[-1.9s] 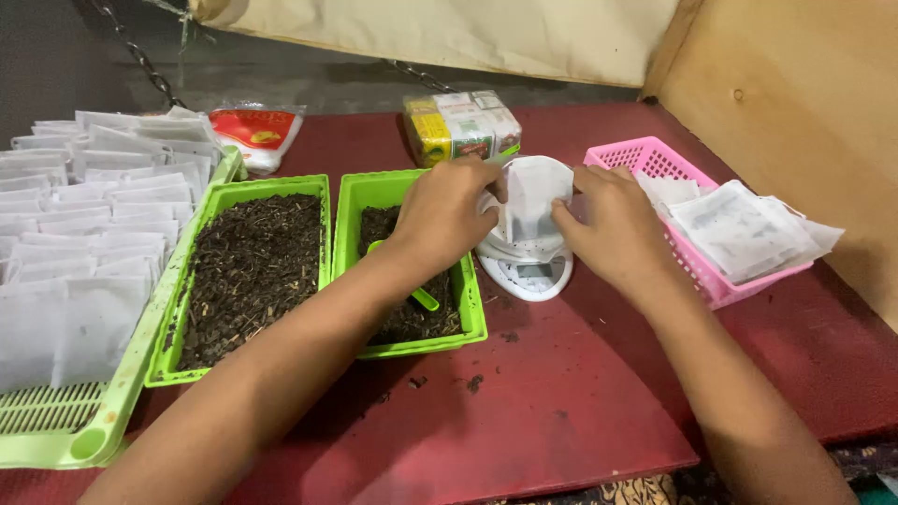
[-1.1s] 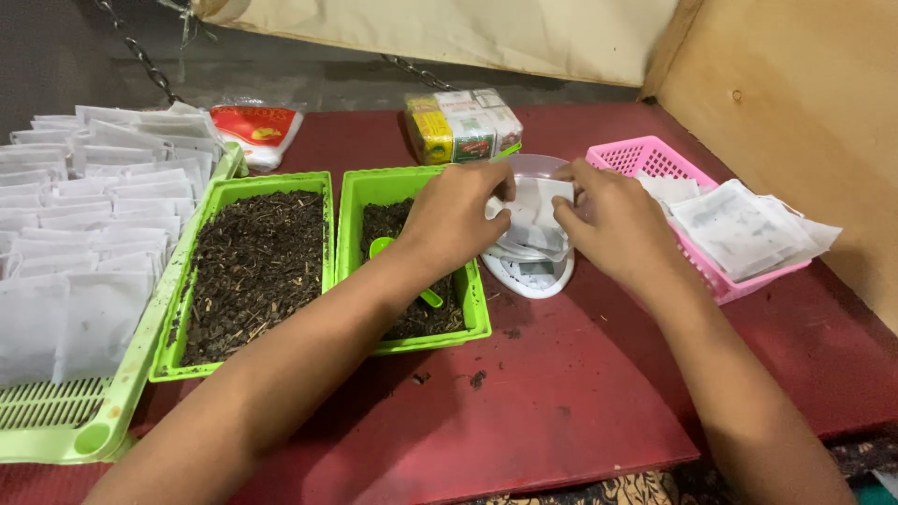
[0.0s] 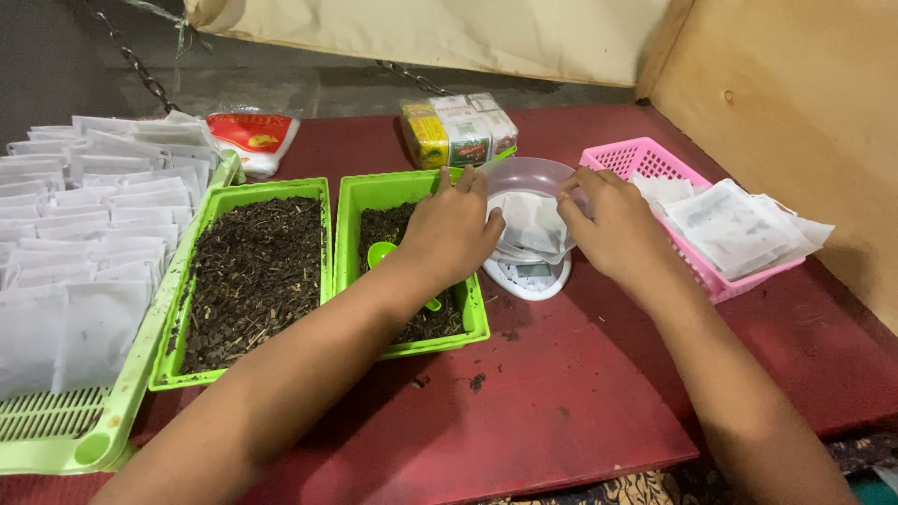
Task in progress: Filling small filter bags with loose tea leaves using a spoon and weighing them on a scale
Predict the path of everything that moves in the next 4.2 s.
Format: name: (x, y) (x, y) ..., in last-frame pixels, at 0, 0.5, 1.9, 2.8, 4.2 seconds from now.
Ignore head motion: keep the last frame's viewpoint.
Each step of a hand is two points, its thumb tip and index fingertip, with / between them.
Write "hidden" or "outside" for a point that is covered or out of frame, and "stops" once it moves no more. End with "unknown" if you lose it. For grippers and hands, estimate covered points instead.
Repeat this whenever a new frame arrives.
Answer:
white filter bag with tea: (530, 226) (530, 226) (530, 226) (534, 224) (100, 304)
left hand: (499, 212)/(479, 177) (498, 215)/(482, 177) (503, 216)/(482, 182) (523, 221)/(512, 225) (83, 313)/(114, 276)
right hand: (562, 198)/(562, 192) (559, 203)/(564, 200) (558, 201)/(562, 192) (557, 185)/(567, 227) (170, 315)/(153, 304)

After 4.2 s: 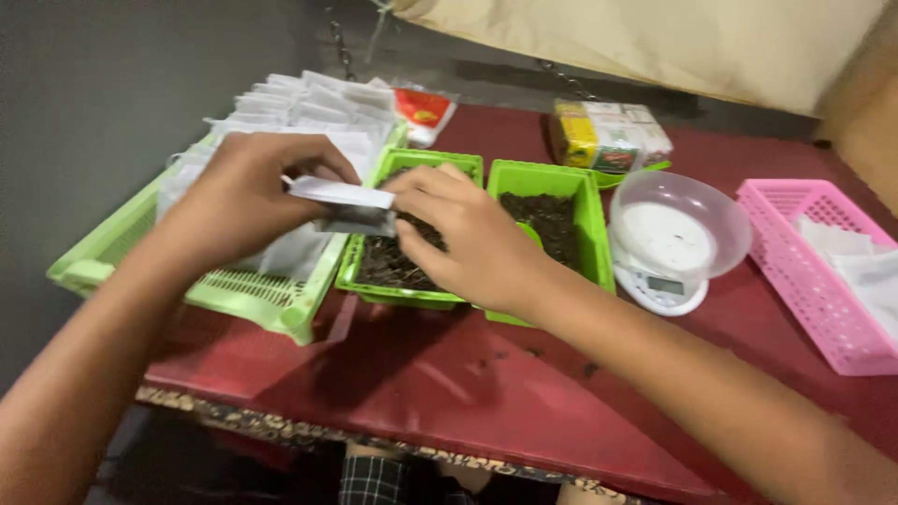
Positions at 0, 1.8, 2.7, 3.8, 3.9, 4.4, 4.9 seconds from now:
white filter bag with tea: (345, 206) (197, 203) stops
white drawstring filter bag: (873, 283) (873, 283) outside (524, 205) (533, 213) (516, 208) (529, 213)
left hand: (327, 211)/(353, 190) (648, 221)/(668, 173) (878, 240)/(826, 235) (505, 182)/(482, 200) (524, 202)/(501, 211) (524, 220)/(517, 209) (533, 248)/(540, 236)
right hand: (397, 225)/(383, 215) outside outside (594, 215)/(585, 194) (591, 222)/(578, 192) (575, 232)/(555, 232) (567, 233)/(556, 210)

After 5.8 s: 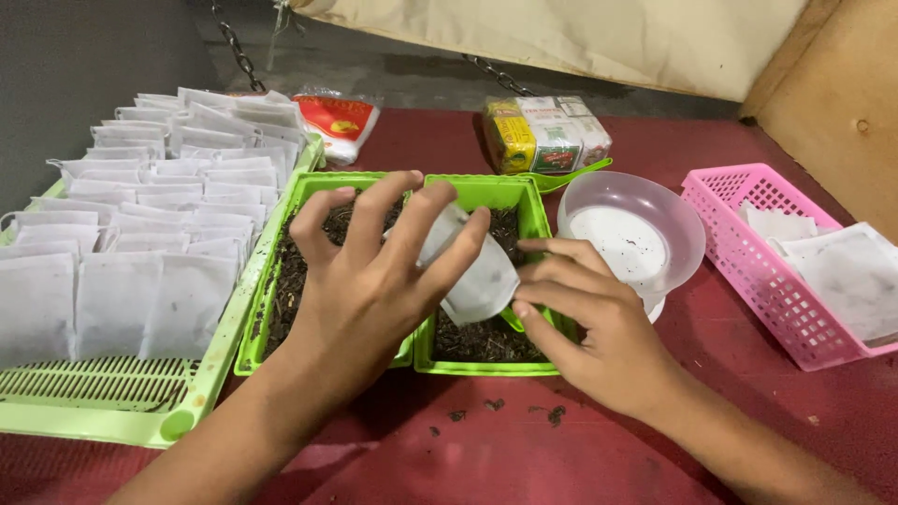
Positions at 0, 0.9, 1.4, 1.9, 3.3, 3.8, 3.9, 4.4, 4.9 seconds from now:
white drawstring filter bag: (470, 269) (467, 288) (467, 287) (465, 283) (464, 279) stops
green plastic spoon: (511, 318) (511, 318) (500, 302) (503, 287) (510, 278) (523, 301) (524, 301) (536, 280) (536, 271)
left hand: (450, 223)/(484, 216) (462, 254)/(473, 260) (469, 305)/(454, 270) (467, 312)/(475, 244) (453, 302)/(471, 231) (458, 306)/(472, 232) (457, 301)/(474, 233) (459, 297)/(468, 226) (454, 295)/(465, 225)
right hand: (514, 304)/(504, 303) (522, 305)/(509, 287) (506, 317)/(513, 316) (521, 293)/(518, 290) (577, 272)/(530, 265) (557, 275)/(530, 279) (553, 277)/(530, 284) (574, 250)/(559, 256) (594, 237)/(573, 241)

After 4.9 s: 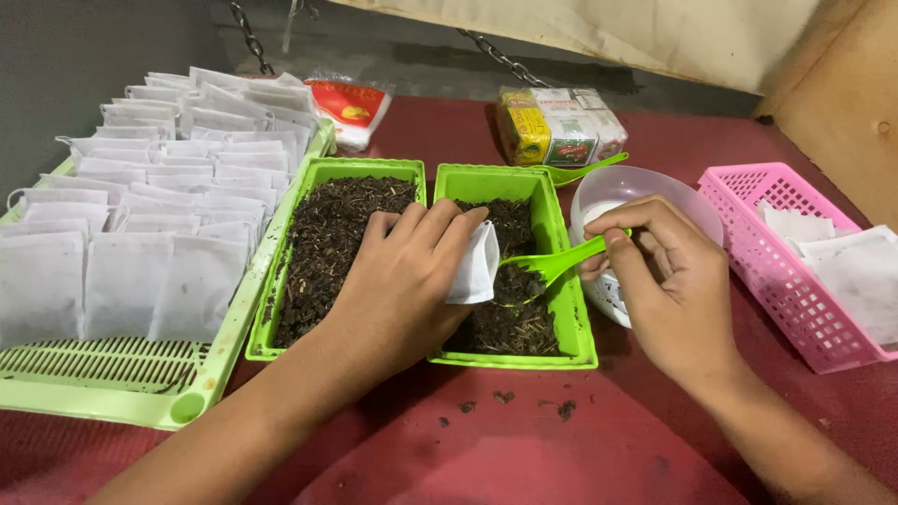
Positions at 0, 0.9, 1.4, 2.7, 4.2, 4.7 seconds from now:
white drawstring filter bag: (474, 265) (474, 266) (473, 266) (483, 294) (495, 275) (546, 240)
green plastic spoon: (553, 264) (553, 261) (563, 259) (530, 299) (526, 323) (526, 323)
left hand: (467, 286)/(482, 215) (468, 284)/(483, 218) (466, 286)/(481, 215) (495, 323)/(500, 289) (499, 261)/(505, 233) (521, 303)/(514, 276)
right hand: (614, 231)/(592, 235) (605, 233)/(581, 233) (640, 214)/(622, 212) (535, 319)/(573, 327) (568, 315)/(549, 246) (546, 289)/(547, 240)

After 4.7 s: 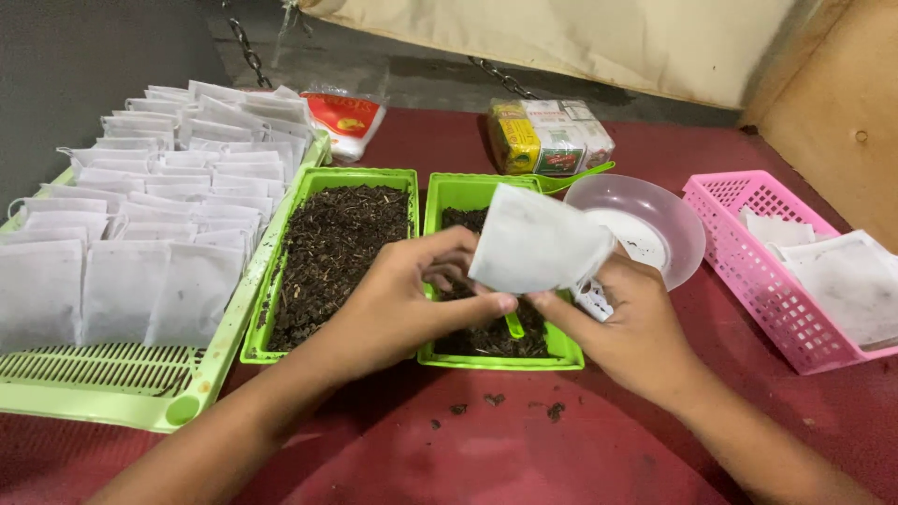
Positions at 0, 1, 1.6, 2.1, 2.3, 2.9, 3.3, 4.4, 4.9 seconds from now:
white drawstring filter bag: (536, 245) (522, 257) (520, 258) (490, 280) (492, 283) (538, 262) (540, 247) (530, 264) (569, 285)
left hand: (512, 306)/(506, 281) (500, 295)/(514, 248) (502, 294)/(514, 260) (500, 287)/(482, 297) (503, 291)/(482, 294) (514, 310)/(524, 292) (513, 298)/(514, 302) (507, 304)/(514, 284) (558, 308)/(541, 305)
right hand: (537, 293)/(537, 246) (529, 296)/(526, 263) (526, 297)/(522, 265) (530, 293)/(543, 304) (532, 289)/(548, 302) (549, 302)/(556, 255) (533, 303)/(529, 268) (533, 299)/(521, 271) (572, 281)/(569, 286)

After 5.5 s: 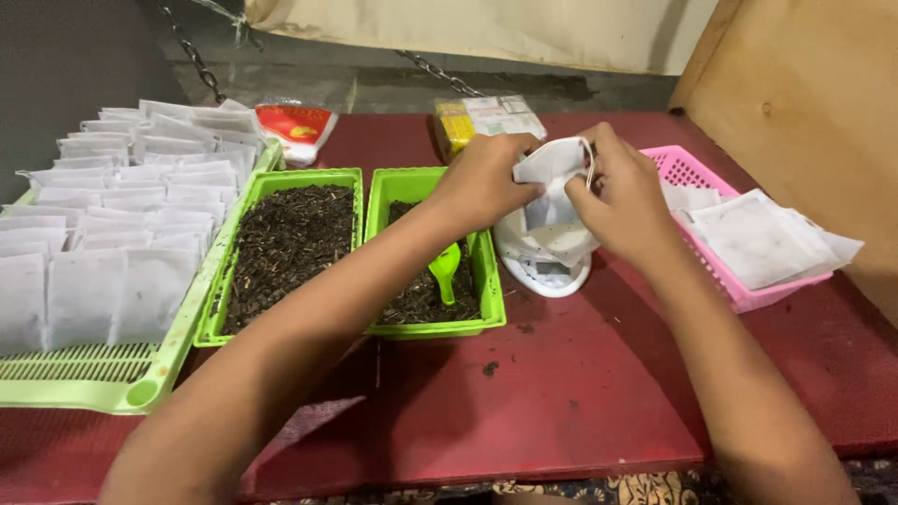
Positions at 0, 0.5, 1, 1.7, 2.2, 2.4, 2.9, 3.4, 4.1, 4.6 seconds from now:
white drawstring filter bag: (551, 182) (547, 207) stops
left hand: (539, 186)/(544, 156) (528, 215)/(513, 185) (524, 211)/(519, 182) (511, 213)/(525, 198) stops
right hand: (578, 181)/(576, 153) (580, 195)/(589, 170) (577, 194)/(586, 178) (575, 195)/(581, 183) (574, 194)/(580, 189) (574, 195)/(581, 190) (573, 195)/(579, 188) (573, 198)/(578, 190) (572, 196)/(576, 189) (580, 195)/(584, 190)

